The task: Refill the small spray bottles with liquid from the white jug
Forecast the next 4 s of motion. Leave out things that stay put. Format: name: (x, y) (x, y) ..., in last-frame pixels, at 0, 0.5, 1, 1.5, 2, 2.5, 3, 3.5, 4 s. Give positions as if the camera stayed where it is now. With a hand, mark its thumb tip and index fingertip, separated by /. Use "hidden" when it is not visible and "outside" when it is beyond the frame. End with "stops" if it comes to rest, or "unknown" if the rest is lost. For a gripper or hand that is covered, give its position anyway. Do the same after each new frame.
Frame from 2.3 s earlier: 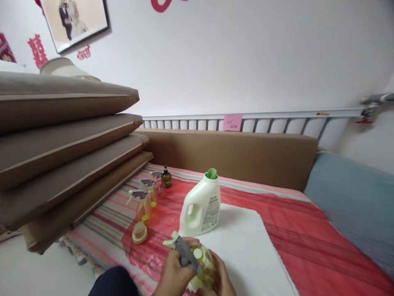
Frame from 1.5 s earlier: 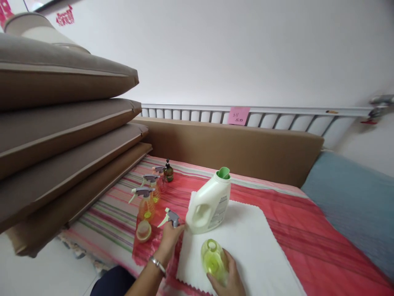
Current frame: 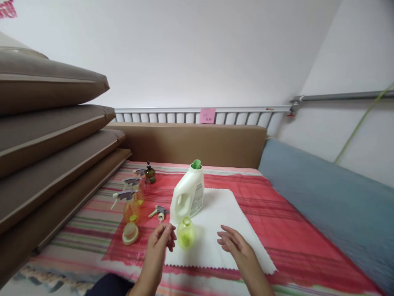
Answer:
left hand: (171, 224)/(175, 231) (184, 204)/(187, 205) (200, 245)/(176, 209) (180, 222)/(161, 195) (185, 228)/(170, 201) (184, 225)/(183, 215) (163, 193)/(165, 226) (157, 190)/(158, 216) (183, 228)/(175, 217)
right hand: (224, 235)/(220, 228) (252, 218)/(245, 204) (247, 261)/(257, 226) (225, 226)/(240, 204) (217, 235)/(232, 210) (217, 234)/(226, 210) (252, 209)/(238, 238) (240, 191)/(237, 216) (218, 194)/(211, 211)

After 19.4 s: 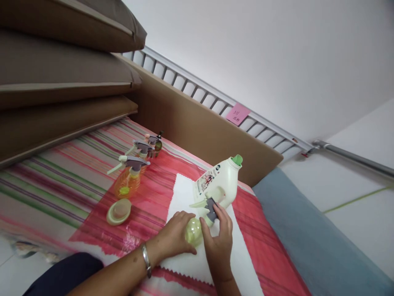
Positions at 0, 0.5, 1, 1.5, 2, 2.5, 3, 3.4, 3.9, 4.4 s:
grey and pale green trigger spray head: (210, 209) (213, 206) (214, 208) (219, 222) (215, 220) (210, 216) (208, 211) (207, 214) stops
left hand: (197, 258)/(196, 217) (196, 257)/(196, 216) (196, 259)/(198, 218) (194, 254)/(194, 214) (194, 254)/(194, 214) (193, 252)/(194, 215) (193, 253)/(194, 215) (192, 255)/(193, 215) (205, 236)/(198, 214) (204, 234)/(201, 219)
right hand: (205, 217)/(216, 204) (218, 220)/(221, 218) (212, 209)/(210, 206) (215, 223)/(217, 217) (213, 219)/(216, 214) (209, 218)/(208, 212) (206, 214)/(206, 210) (204, 216)/(204, 213) (203, 217)/(205, 218) (202, 218)/(206, 221)

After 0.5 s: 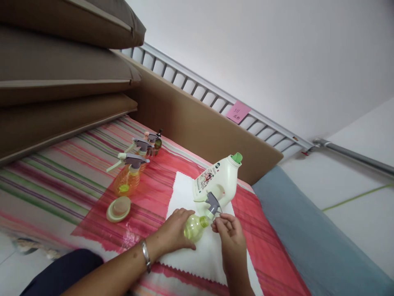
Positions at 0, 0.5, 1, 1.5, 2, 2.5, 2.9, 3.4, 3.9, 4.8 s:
grey and pale green trigger spray head: (212, 204) (213, 206) (218, 220) (214, 217) (210, 213) (208, 209) (206, 211) stops
left hand: (195, 253)/(195, 214) (196, 255)/(197, 216) (194, 251)/(194, 212) (193, 250)/(193, 212) (193, 249)/(193, 212) (193, 250)/(194, 213) (192, 252)/(193, 213) (204, 233)/(198, 212) (204, 231)/(200, 216) (205, 228)/(203, 218)
right hand: (218, 217)/(221, 216) (211, 206)/(209, 204) (215, 220)/(216, 215) (213, 217)/(215, 212) (208, 215)/(208, 210) (206, 212)/(206, 207) (203, 214)/(204, 211) (202, 214)/(205, 215) stops

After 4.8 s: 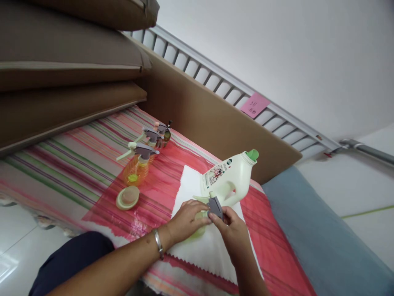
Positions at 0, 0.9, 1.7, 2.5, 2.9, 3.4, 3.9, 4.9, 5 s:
translucent yellow-green bottle: (197, 228) (199, 221) (190, 225) stops
grey and pale green trigger spray head: (214, 206) (213, 206) (214, 211) (215, 214) stops
left hand: (214, 224)/(212, 214) (215, 233)/(211, 212) (216, 203)/(215, 200) (218, 207)/(217, 202) (219, 208)/(217, 203) stops
right hand: (211, 212)/(213, 214) (210, 212)/(212, 213) (209, 221)/(208, 206) (206, 221)/(208, 205) (205, 220)/(206, 205) (203, 220)/(205, 207) stops

